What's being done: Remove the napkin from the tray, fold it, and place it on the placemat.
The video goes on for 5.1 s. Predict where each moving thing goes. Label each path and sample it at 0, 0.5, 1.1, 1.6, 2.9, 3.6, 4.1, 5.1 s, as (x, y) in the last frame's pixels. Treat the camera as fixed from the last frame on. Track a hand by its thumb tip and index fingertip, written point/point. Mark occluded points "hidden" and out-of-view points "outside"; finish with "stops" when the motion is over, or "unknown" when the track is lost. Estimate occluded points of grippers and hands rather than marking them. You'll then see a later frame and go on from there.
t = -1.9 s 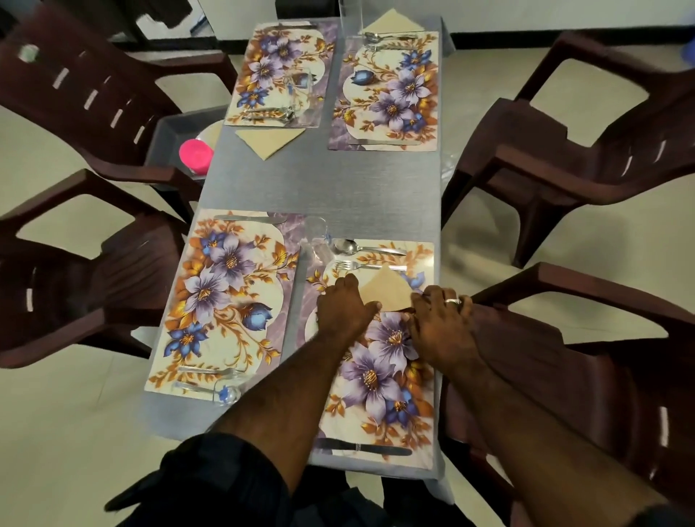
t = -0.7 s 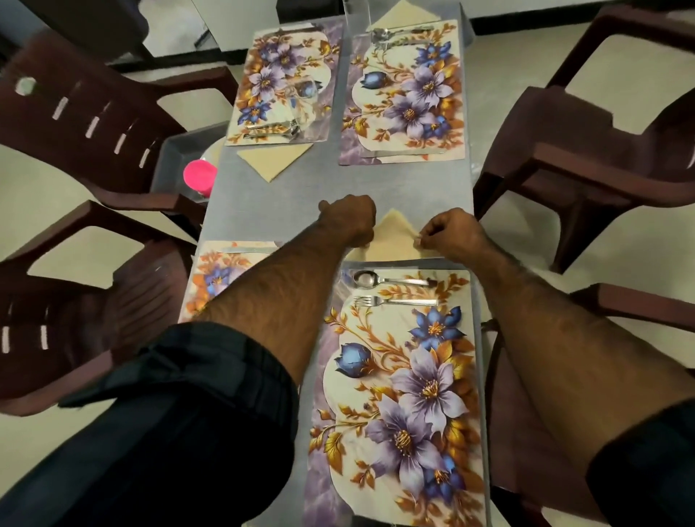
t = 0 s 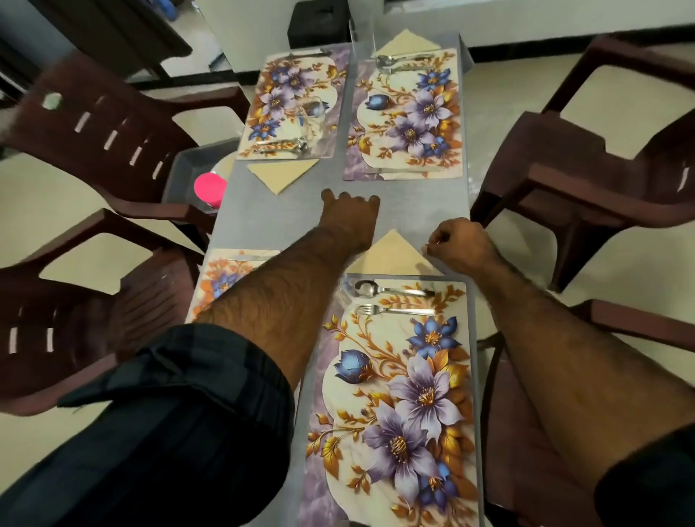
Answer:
left hand: (360, 239)/(366, 204) (351, 380)/(337, 329) outside outside outside outside outside outside
right hand: (422, 248)/(432, 247) (409, 345)/(419, 323) outside outside outside outside outside (136, 37)/(147, 44)

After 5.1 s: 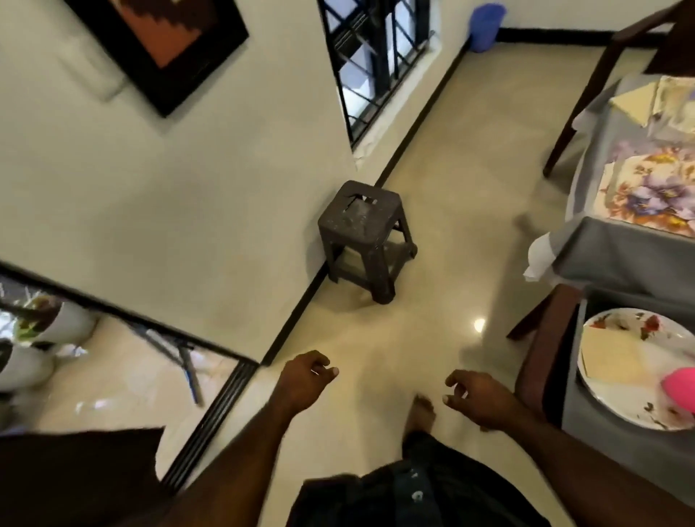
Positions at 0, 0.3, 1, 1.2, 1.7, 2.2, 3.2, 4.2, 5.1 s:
beige paper napkin: (614, 355) (614, 355) (614, 355) (614, 355) (608, 345) (682, 313) outside hidden hidden
left hand: (337, 371)/(329, 368) (401, 267)/(394, 265) (601, 277)/(600, 274) (629, 306)/(626, 304) (625, 313)/(615, 307) (677, 273)/(653, 279) outside unknown
right hand: (442, 399)/(447, 389) (476, 251)/(482, 251) (599, 328)/(598, 337) (613, 350)/(617, 366) (613, 350)/(607, 363) (677, 308)/(690, 319) outside unknown

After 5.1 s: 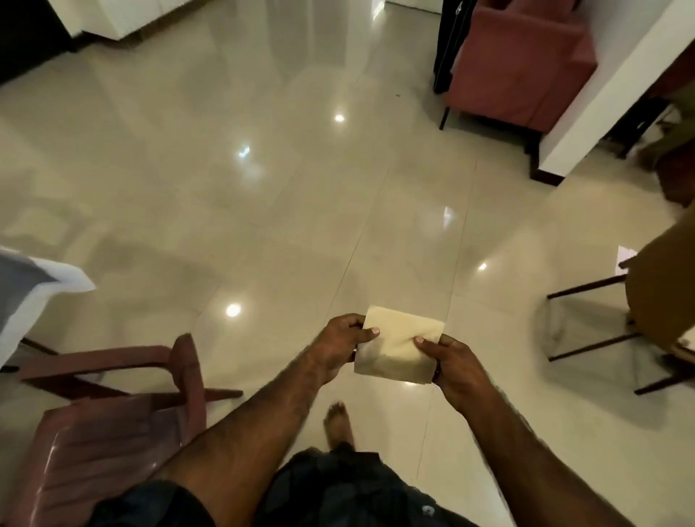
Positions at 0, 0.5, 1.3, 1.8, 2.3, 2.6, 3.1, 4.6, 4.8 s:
beige paper napkin: (399, 344) (311, 196) (108, 144) outside outside outside outside outside outside
left hand: (377, 336)/(375, 331) (295, 204)/(290, 205) (93, 144)/(88, 146) outside outside outside outside outside outside
right hand: (415, 343)/(411, 338) (316, 190)/(318, 196) (115, 135)/(113, 140) outside outside outside outside outside outside

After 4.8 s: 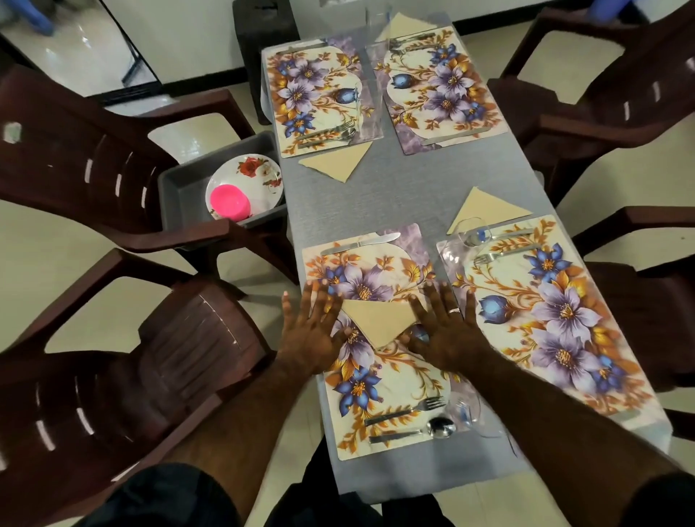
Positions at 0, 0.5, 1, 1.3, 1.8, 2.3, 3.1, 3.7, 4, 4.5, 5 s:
beige paper napkin: (380, 319) (381, 322) (380, 268) (385, 301) (385, 303) (385, 301) (348, 307) (293, 435) (338, 488) (421, 502) (426, 472)
left hand: (350, 328)/(338, 293) (367, 322)/(362, 298) (352, 292)/(351, 284) (365, 318)/(356, 309) (359, 320)/(333, 291) (381, 322)/(354, 308) (343, 316)/(342, 314) (274, 431)/(278, 419) (294, 472)/(289, 470) (376, 495)/(370, 501) (387, 464)/(374, 465)
right hand: (405, 337)/(415, 293) (401, 325)/(399, 298) (420, 283)/(412, 273) (418, 321)/(417, 305) (415, 310)/(439, 284) (407, 312)/(416, 295) (364, 301)/(363, 295) (306, 407)/(312, 396) (396, 468)/(395, 478) (469, 482)/(472, 494) (465, 443)/(472, 448)

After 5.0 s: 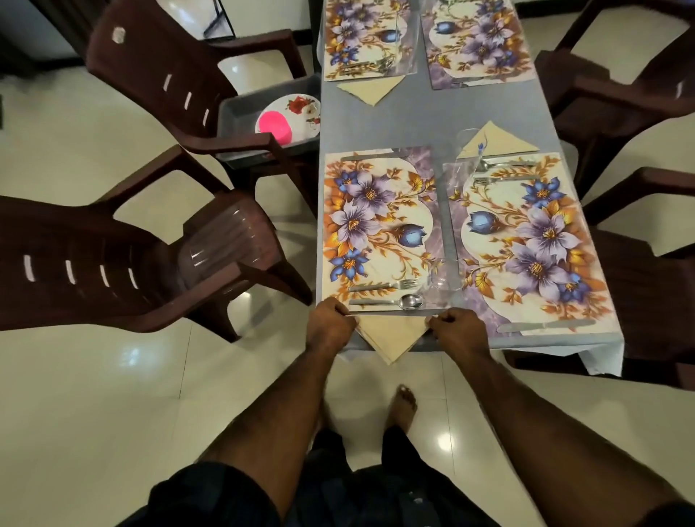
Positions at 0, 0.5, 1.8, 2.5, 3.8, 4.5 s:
left hand: (359, 317)/(348, 315) (358, 308)/(336, 303) (329, 314)/(314, 299) (319, 328)/(311, 313) outside outside
right hand: (429, 318)/(435, 325) (432, 315)/(441, 321) (434, 317)/(451, 295) (389, 355)/(395, 334) outside outside

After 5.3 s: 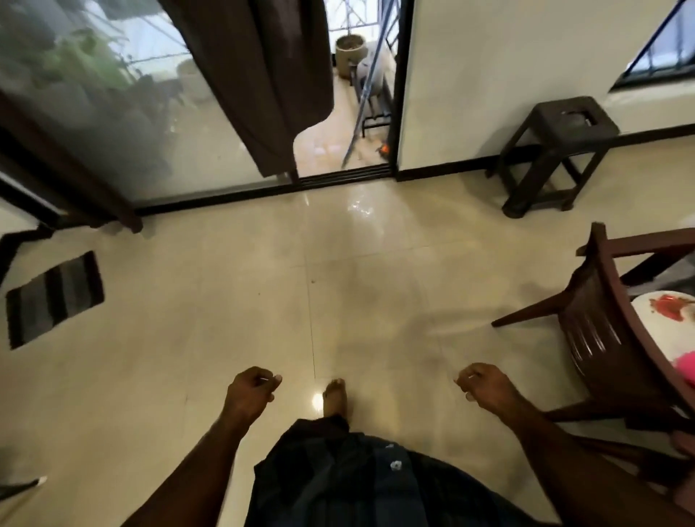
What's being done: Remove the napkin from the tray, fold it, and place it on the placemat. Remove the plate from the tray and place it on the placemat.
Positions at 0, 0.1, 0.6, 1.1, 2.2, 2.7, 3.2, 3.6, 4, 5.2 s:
pink plastic bowls: (686, 366) (686, 366) (686, 366) (686, 366) (686, 366) (689, 372) (603, 355) (618, 351) stops
white plate with red roses: (669, 325) (669, 325) (669, 325) (669, 325) (669, 325) (669, 325) (669, 325) (669, 325) (679, 346) outside
left hand: (281, 384)/(273, 387) (298, 328)/(292, 331) (406, 175)/(401, 178) (517, 109)/(512, 109) outside outside (690, 358)/(686, 358) outside outside outside
right hand: (458, 383)/(463, 389) (459, 358)/(464, 364) (487, 246)/(493, 249) (600, 167)/(604, 171) outside/(692, 351) (686, 362)/(679, 380) (616, 339)/(592, 348) (645, 335)/(621, 334) (671, 334)/(644, 339) outside

